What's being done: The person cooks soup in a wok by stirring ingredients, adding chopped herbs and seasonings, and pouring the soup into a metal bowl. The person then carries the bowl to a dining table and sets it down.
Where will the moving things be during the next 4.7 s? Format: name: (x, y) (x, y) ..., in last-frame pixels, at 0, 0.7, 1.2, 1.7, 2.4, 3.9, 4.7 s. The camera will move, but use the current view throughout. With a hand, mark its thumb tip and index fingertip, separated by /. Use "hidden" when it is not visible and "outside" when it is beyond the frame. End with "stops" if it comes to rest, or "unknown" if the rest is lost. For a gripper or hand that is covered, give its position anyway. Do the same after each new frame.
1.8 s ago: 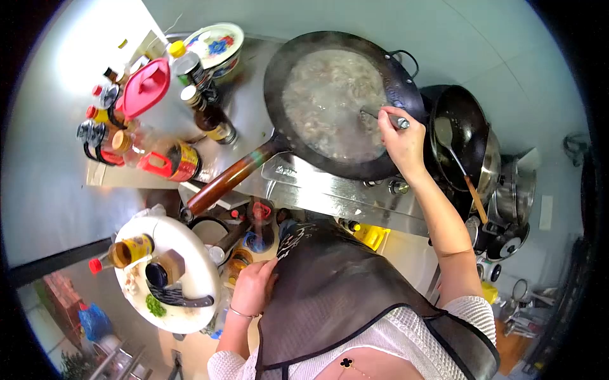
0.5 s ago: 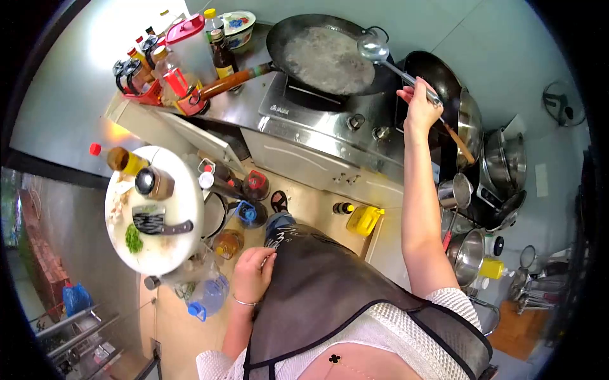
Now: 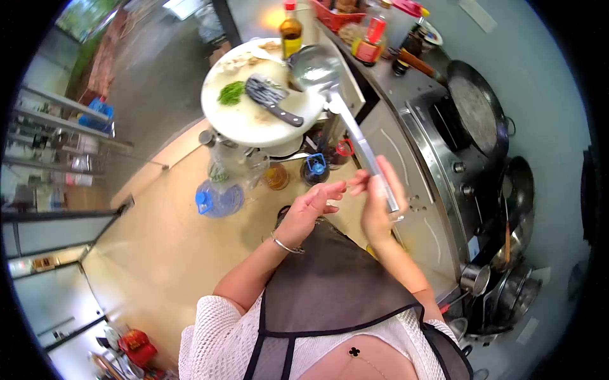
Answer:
steel ladle: (339, 104) (141, 153) (138, 142) (137, 140) (138, 137) (156, 126) (165, 127)
chopped green herbs: (231, 93) (231, 93) (231, 93) (224, 88) (233, 88) (240, 95) (259, 88)
left hand: (327, 191)/(343, 185) (155, 172)/(163, 173) (146, 162)/(152, 163) (144, 160)/(150, 161) (145, 157)/(152, 158) (160, 151)/(165, 154) (176, 155)/(185, 156)
right hand: (375, 179)/(379, 157) (267, 91)/(270, 89) (257, 85)/(255, 80) (213, 94)/(232, 73) (223, 88)/(229, 82) (235, 81)/(236, 82) (251, 76)/(247, 81)

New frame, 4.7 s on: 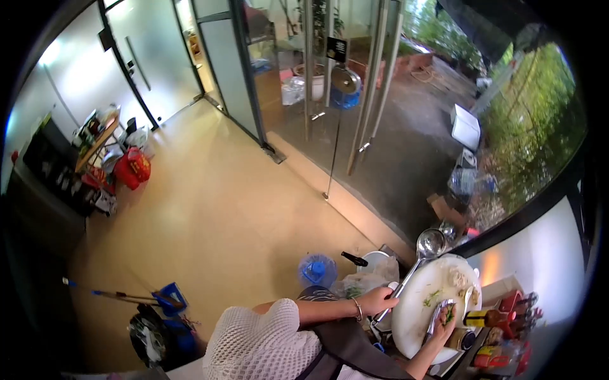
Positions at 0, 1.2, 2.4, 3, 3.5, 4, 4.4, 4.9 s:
steel ladle: (414, 269) (410, 322) (427, 276) (438, 295) stops
chopped green herbs: (447, 316) outside (452, 295) (461, 365) outside outside outside outside
red-capped glass bottle with yellow label: (483, 318) (483, 318) (483, 318) (483, 318) (483, 318) (488, 314) (484, 306) (483, 303)
left hand: (398, 300)/(395, 303) (392, 343)/(390, 344) (415, 296)/(413, 299) (476, 304)/(482, 295) (510, 309)/(511, 311) (509, 303)/(510, 302) (514, 295)/(511, 293) (485, 317)/(496, 306)
right hand: (455, 305)/(451, 305) (451, 379)/(446, 378) (460, 289)/(457, 290) (475, 356)/(470, 361) outside outside outside outside

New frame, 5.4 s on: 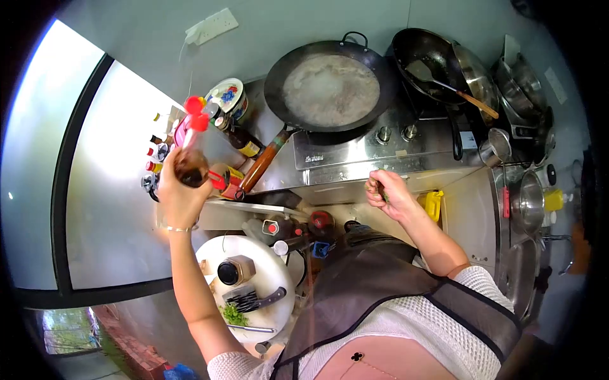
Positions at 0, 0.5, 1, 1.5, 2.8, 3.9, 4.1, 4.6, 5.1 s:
steel ladle: (245, 328) (245, 328) (245, 328) (245, 328) (245, 328) (245, 328) (230, 329) (185, 358) (252, 113)
chopped green herbs: (381, 191) (420, 170) (423, 157) (420, 156) (394, 172) (362, 257) (357, 273) (372, 288) (439, 246)
red-capped glass bottle with yellow label: (191, 161) (267, 93) (277, 85) (276, 86) (152, 215) (184, 263) stops
left hand: (206, 177)/(181, 150) (272, 103)/(270, 76) (275, 95)/(277, 72) (275, 94)/(278, 71) (133, 194)/(106, 182) (215, 314)/(217, 312) (258, 336)/(259, 331) (187, 367)/(183, 371) (228, 117)/(221, 117)
right hand: (372, 174)/(377, 184) (415, 154)/(418, 162) (417, 141)/(419, 149) (414, 140)/(417, 147) (378, 149)/(385, 160) (347, 241)/(353, 250) (341, 257)/(346, 265) (357, 272)/(364, 278) (436, 224)/(437, 237)

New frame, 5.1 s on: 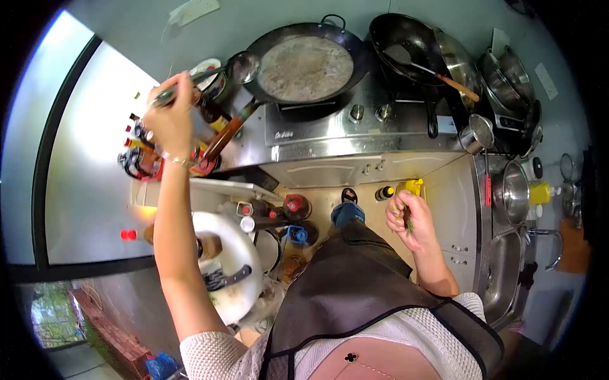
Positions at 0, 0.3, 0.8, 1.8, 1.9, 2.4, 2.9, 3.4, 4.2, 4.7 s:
steel ladle: (211, 76) (255, 44) (284, 68) (278, 50) (278, 52) (266, 47) (248, 34) (285, 104) (410, 65) (385, 91)
chopped green herbs: (407, 218) (437, 140) (440, 95) (418, 77) (418, 77) (415, 76) (413, 72) (423, 69) (422, 66) (427, 72)
left hand: (185, 77)/(181, 79) (258, 37)/(251, 37) (278, 50)/(275, 56) (267, 55)/(267, 45) (267, 56)/(267, 47) (243, 42)/(243, 36) (198, 19)/(201, 18) (76, 49)/(67, 32) unknown
right hand: (403, 194)/(404, 208) (431, 119)/(434, 132) (436, 78)/(438, 90) (415, 61)/(418, 73) (415, 61)/(417, 73) (411, 60)/(415, 71) (408, 56)/(412, 68) (418, 53)/(421, 63) (419, 50)/(422, 59) (424, 56)/(426, 66)

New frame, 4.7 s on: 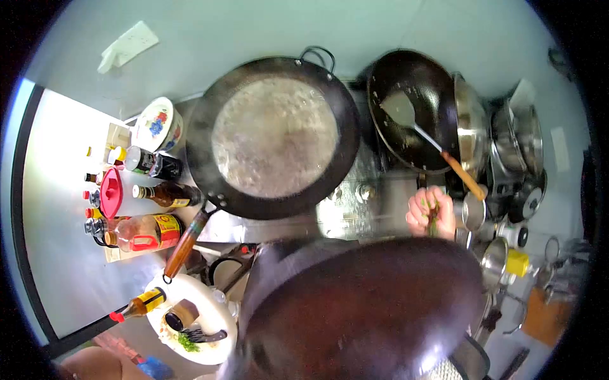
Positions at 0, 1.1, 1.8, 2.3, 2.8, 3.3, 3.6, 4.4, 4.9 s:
steel ladle: (352, 313) (464, 116) (204, 141) (167, 330) (178, 370) outside outside outside outside
chopped green herbs: (432, 219) (458, 280) (442, 241) (303, 268) (243, 340) (187, 339) (189, 334) (165, 340) (244, 112)
right hand: (439, 189)/(435, 208) (486, 252)/(478, 264) (453, 218)/(450, 235) (263, 297)/(268, 304) (218, 364)/(223, 366) (183, 358)/(183, 352) (197, 356)/(177, 352) (151, 355)/(153, 357) (213, 145)/(213, 128)

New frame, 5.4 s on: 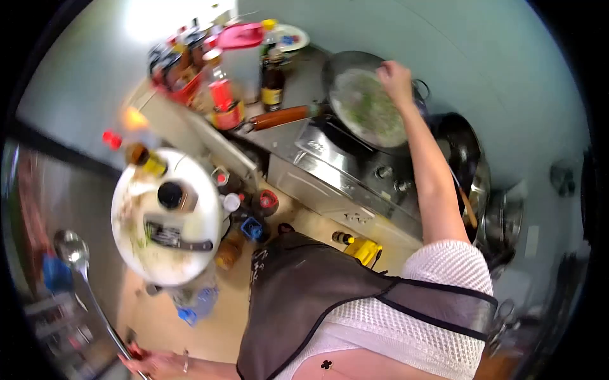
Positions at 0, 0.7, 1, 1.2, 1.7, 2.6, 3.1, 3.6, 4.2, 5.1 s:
steel ladle: (93, 294) (143, 369) (140, 367) (138, 361) (130, 349) (218, 178) (471, 135) (479, 369) outside (509, 364)
left hand: (125, 363)/(118, 349) outside outside outside outside (171, 307)/(168, 281) (445, 177)/(446, 161) (508, 347)/(520, 346) unknown
right hand: (383, 66)/(384, 66) (150, 241)/(144, 230) (132, 231)/(131, 221) (135, 242)/(134, 234) (149, 251)/(147, 247) (448, 74)/(440, 74) (500, 168)/(517, 148) (478, 369)/(478, 371) outside (514, 343)/(523, 343)

